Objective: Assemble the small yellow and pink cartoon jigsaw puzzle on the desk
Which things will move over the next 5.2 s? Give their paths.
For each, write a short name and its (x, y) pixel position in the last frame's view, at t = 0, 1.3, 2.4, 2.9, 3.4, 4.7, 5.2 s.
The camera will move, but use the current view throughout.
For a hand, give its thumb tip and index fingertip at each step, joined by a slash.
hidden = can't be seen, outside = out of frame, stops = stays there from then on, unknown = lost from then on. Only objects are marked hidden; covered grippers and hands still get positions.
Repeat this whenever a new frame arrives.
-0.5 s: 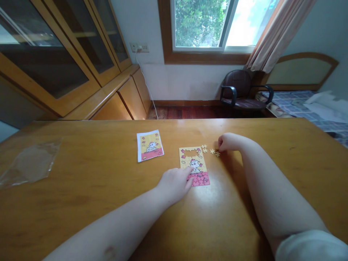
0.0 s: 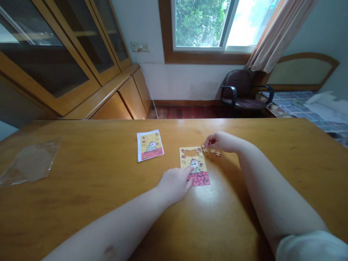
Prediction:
yellow jigsaw piece: (207, 147) (191, 160) (187, 156) (186, 155) hidden (187, 157) (187, 157)
right hand: (211, 148)/(207, 148) (197, 168)/(192, 164) (194, 165)/(188, 156) (192, 167)/(187, 155) unknown

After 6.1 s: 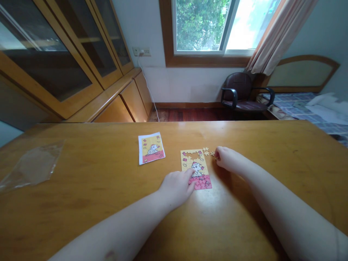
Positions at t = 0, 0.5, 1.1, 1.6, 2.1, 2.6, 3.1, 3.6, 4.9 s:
yellow jigsaw piece: (216, 156) (207, 157) (197, 164) (195, 163) (194, 162) (191, 161) (190, 160) (189, 159) (189, 156)
left hand: (193, 182)/(193, 173) (193, 182)/(193, 173) (198, 186)/(199, 185) (197, 184)/(198, 183) (195, 183)/(199, 170) (193, 179)/(196, 168) (190, 175)/(193, 163) (189, 174)/(192, 163) (188, 169)/(187, 156)
right hand: (220, 160)/(216, 157) (212, 158)/(206, 158) (199, 166)/(197, 165) (197, 163)/(197, 163) (202, 156)/(202, 159) (201, 155)/(205, 161) (201, 155)/(209, 164) (201, 155)/(209, 164) (199, 156)/(204, 165)

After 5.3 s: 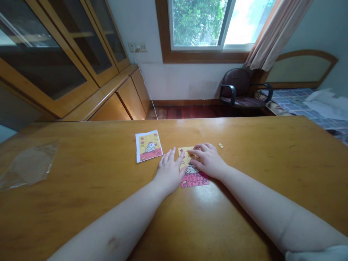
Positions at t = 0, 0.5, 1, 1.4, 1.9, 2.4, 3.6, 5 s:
left hand: (186, 166)/(183, 152) (186, 166)/(183, 152) (185, 165)/(183, 153) (190, 172)/(186, 153) (193, 176)/(191, 157) (190, 174)/(191, 158) (187, 171)/(188, 157) (187, 171)/(188, 158)
right hand: (191, 160)/(190, 153) (189, 165)/(187, 153) (189, 165)/(187, 152) (208, 144)/(204, 143) (205, 147)/(204, 145) (207, 146)/(206, 147) (209, 147)/(208, 146) (210, 149)/(208, 150)

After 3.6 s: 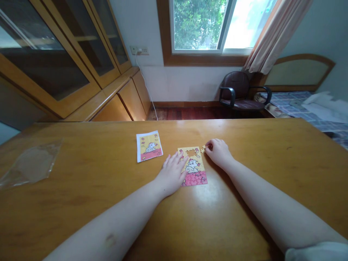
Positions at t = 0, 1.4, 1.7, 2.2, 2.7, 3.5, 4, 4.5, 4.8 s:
yellow jigsaw piece: (204, 146) (206, 148) (207, 149) (206, 151) (206, 152) (195, 158) (188, 157) (187, 147) (189, 152)
left hand: (186, 171)/(187, 158) (186, 171)/(188, 158) (186, 171)/(188, 158) (186, 171)/(188, 158) (186, 171)/(187, 158) (186, 171)/(188, 158) (186, 170)/(188, 158) (185, 147)/(186, 149) (190, 155)/(190, 154)
right hand: (208, 147)/(207, 147) (209, 149)/(207, 150) (210, 149)/(209, 150) (211, 153)/(208, 150) (210, 154)/(209, 151) (197, 159)/(196, 160) (203, 149)/(202, 150) (199, 152)/(199, 151) (199, 152)/(199, 150)

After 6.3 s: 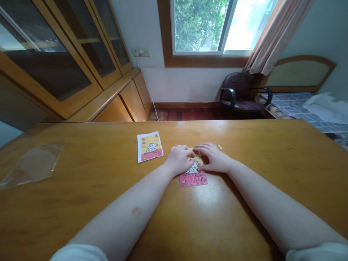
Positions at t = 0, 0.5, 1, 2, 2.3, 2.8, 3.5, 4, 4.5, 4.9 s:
right hand: (198, 170)/(193, 151) (197, 160)/(195, 150) (201, 153)/(199, 157) (199, 154)/(197, 157) (199, 155)/(197, 157) (198, 156)/(197, 158) (199, 152)/(197, 154) (200, 152)/(198, 155) (199, 153)/(199, 158) (197, 158)/(197, 154)

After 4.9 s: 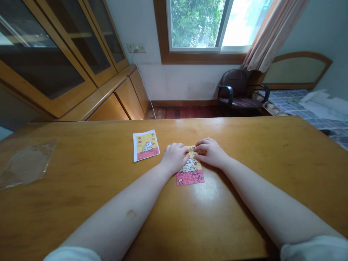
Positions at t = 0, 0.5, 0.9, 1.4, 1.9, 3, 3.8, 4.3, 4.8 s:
left hand: (189, 155)/(188, 153) (189, 154)/(188, 153) (189, 154)/(189, 153) (190, 153)/(190, 153) (192, 155)/(196, 153) (191, 156)/(189, 155) (190, 153)/(188, 152) (187, 154)/(190, 155) (184, 152)/(188, 150)
right hand: (194, 157)/(194, 152) (193, 160)/(194, 152) (193, 159)/(194, 152) (193, 159)/(195, 152) (193, 159)/(195, 152) (199, 146)/(198, 150) (198, 146)/(197, 150) (195, 152)/(194, 157) (200, 147)/(198, 148)

